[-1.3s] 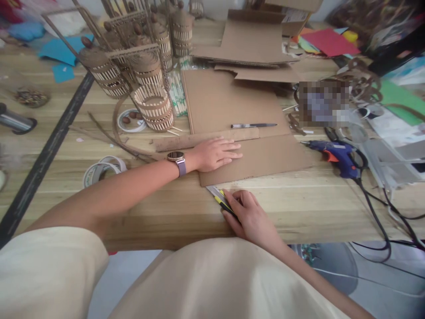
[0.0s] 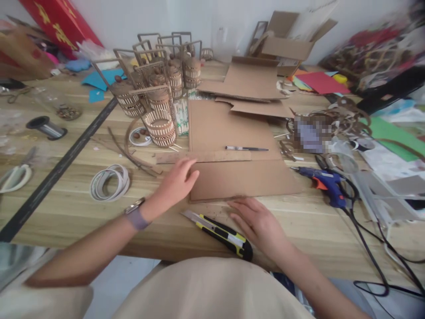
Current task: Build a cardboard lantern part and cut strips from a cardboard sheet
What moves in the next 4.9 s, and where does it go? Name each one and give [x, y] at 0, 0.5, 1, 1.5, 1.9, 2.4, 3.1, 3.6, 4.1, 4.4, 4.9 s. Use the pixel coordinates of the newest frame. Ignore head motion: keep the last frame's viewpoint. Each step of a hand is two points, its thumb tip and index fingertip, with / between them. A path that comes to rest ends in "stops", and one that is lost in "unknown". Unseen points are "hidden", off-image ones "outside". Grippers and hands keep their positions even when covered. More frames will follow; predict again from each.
narrow cardboard strip: [240, 198] [239, 195] [278, 178] [252, 170] [247, 167] [243, 163] [223, 148] [215, 151] [216, 155] [221, 157] [217, 161]
flat cardboard sheet: [242, 178] [253, 175] [244, 174] stops
left hand: [199, 170]/[200, 161] [195, 170]/[196, 164] [195, 177]/[196, 173] [248, 200]/[245, 208] [239, 198]/[225, 203] [234, 186]/[233, 199] [236, 176]/[229, 181] [232, 179]/[226, 178] [236, 182]/[227, 183] [235, 189]/[230, 196] [232, 200]/[233, 203]
right hand: [232, 214]/[224, 205] [246, 204]/[238, 195] [279, 192]/[277, 195] [257, 154]/[253, 165] [248, 168]/[239, 170] [247, 163]/[240, 166] [229, 196]/[229, 196] [231, 195]/[227, 194] [233, 196]/[229, 197] [242, 189]/[240, 193] [239, 196]/[237, 199]

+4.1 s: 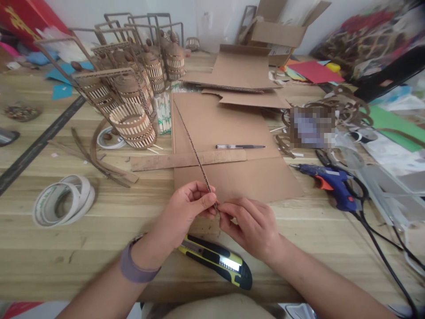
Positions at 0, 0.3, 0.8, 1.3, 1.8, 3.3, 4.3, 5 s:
narrow cardboard strip: [197, 158] [204, 159] [200, 166] [216, 157] [227, 156] [234, 158] [226, 163] [233, 163]
left hand: [224, 194]/[214, 192] [224, 202]/[219, 209] [221, 215]/[222, 221] [218, 215]/[222, 222] [212, 215]/[217, 222] [218, 213]/[222, 225] [221, 204]/[230, 212] [219, 208]/[226, 218]
right hand: [221, 211]/[217, 213] [233, 201]/[230, 208] [229, 211]/[227, 215] [227, 212]/[225, 216] [224, 211]/[223, 216] [225, 206]/[222, 212] [222, 206]/[217, 208] [228, 205]/[226, 210]

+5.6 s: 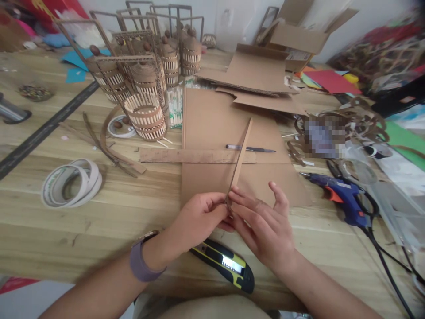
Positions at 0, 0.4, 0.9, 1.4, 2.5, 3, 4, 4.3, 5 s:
narrow cardboard strip: [238, 168] [247, 162] [237, 165] [239, 167] [234, 173] [236, 172] [236, 179] [232, 179] [234, 182]
left hand: [235, 206]/[246, 213] [230, 209]/[244, 216] [232, 204]/[237, 215] [233, 208]/[236, 223] [239, 205]/[242, 218] [238, 208]/[240, 224] [237, 212]/[242, 226] [239, 208]/[242, 220] [236, 211]/[242, 224]
right hand: [234, 211]/[230, 211] [241, 209]/[236, 212] [235, 208]/[232, 206] [244, 208]/[241, 210] [243, 209]/[239, 213] [243, 209]/[238, 211] [249, 207]/[246, 211] [245, 209]/[242, 214] [245, 208]/[242, 211]

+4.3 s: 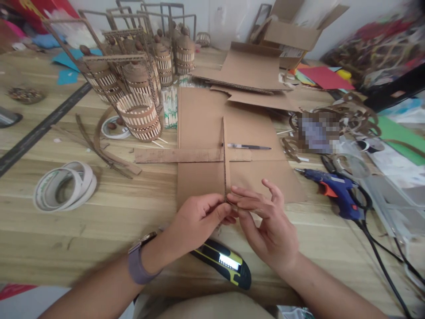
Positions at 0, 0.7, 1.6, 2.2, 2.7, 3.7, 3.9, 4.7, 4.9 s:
narrow cardboard strip: [227, 177] [229, 180] [230, 182] [225, 184] [229, 188] [228, 187] [229, 189] [229, 191] [227, 192]
right hand: [240, 207]/[237, 212] [240, 206]/[236, 209] [239, 206]/[235, 208] [232, 204]/[229, 205] [240, 203]/[234, 203] [238, 203]/[233, 204] [243, 201]/[236, 202] [239, 201]/[233, 202] [236, 204]/[231, 203]

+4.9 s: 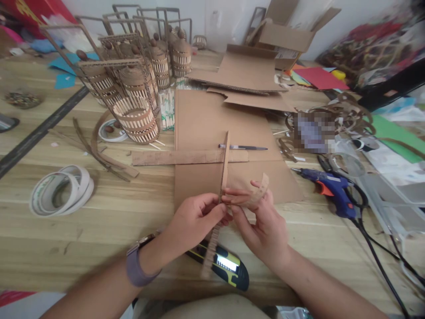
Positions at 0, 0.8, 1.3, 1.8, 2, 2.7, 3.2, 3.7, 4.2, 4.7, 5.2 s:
yellow and black utility knife: [211, 258] [211, 258] [211, 258] [211, 258] [211, 258] [211, 258] [211, 258] [211, 258] [211, 258] [211, 258] [242, 224]
narrow cardboard strip: [223, 193] [223, 195] [224, 196] [220, 195] [221, 197] [222, 197] [225, 200] [221, 200] [225, 201] [203, 187] [192, 177]
left hand: [228, 205]/[231, 215] [228, 205]/[231, 216] [228, 205]/[231, 219] [230, 202]/[230, 214] [228, 204]/[229, 217] [227, 204]/[229, 215] [226, 208]/[229, 221] [227, 204]/[229, 217] [232, 210]/[231, 216] [209, 180]/[213, 186] [199, 170]/[202, 174]
right hand: [233, 204]/[227, 204] [232, 203]/[227, 203] [234, 201]/[227, 200] [229, 205]/[224, 202] [229, 204]/[225, 203] [229, 204]/[226, 203] [236, 200]/[231, 202] [229, 203]/[225, 203] [237, 199]/[233, 200] [202, 255]/[214, 234] [248, 229]/[238, 225]

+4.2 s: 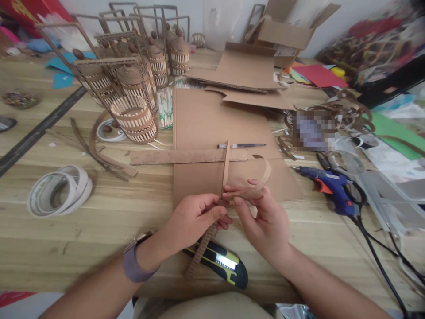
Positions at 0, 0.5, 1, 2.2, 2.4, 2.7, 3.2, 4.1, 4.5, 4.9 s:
yellow and black utility knife: [211, 256] [211, 256] [241, 223] [236, 202] [236, 203] [236, 203] [242, 205] [241, 210] [233, 222] [233, 222]
narrow cardboard strip: [224, 199] [201, 186] [190, 176] [209, 182] [210, 182] [211, 183] [212, 186] [202, 180] [214, 189] [224, 204]
left hand: [230, 209]/[230, 215] [208, 178]/[212, 185] [197, 169]/[201, 173] [210, 186]/[214, 197] [210, 187]/[213, 198] [210, 189]/[212, 200] [214, 192]/[217, 201] [206, 178]/[211, 184] [214, 192]/[216, 202] [222, 208]/[222, 223]
right hand: [236, 197]/[231, 199] [200, 253]/[213, 232] [247, 228]/[237, 224] [229, 202]/[217, 181] [229, 202]/[217, 182] [228, 202]/[214, 186] [228, 202]/[214, 187] [225, 209]/[216, 185] [225, 206]/[227, 195] [230, 206]/[226, 207]

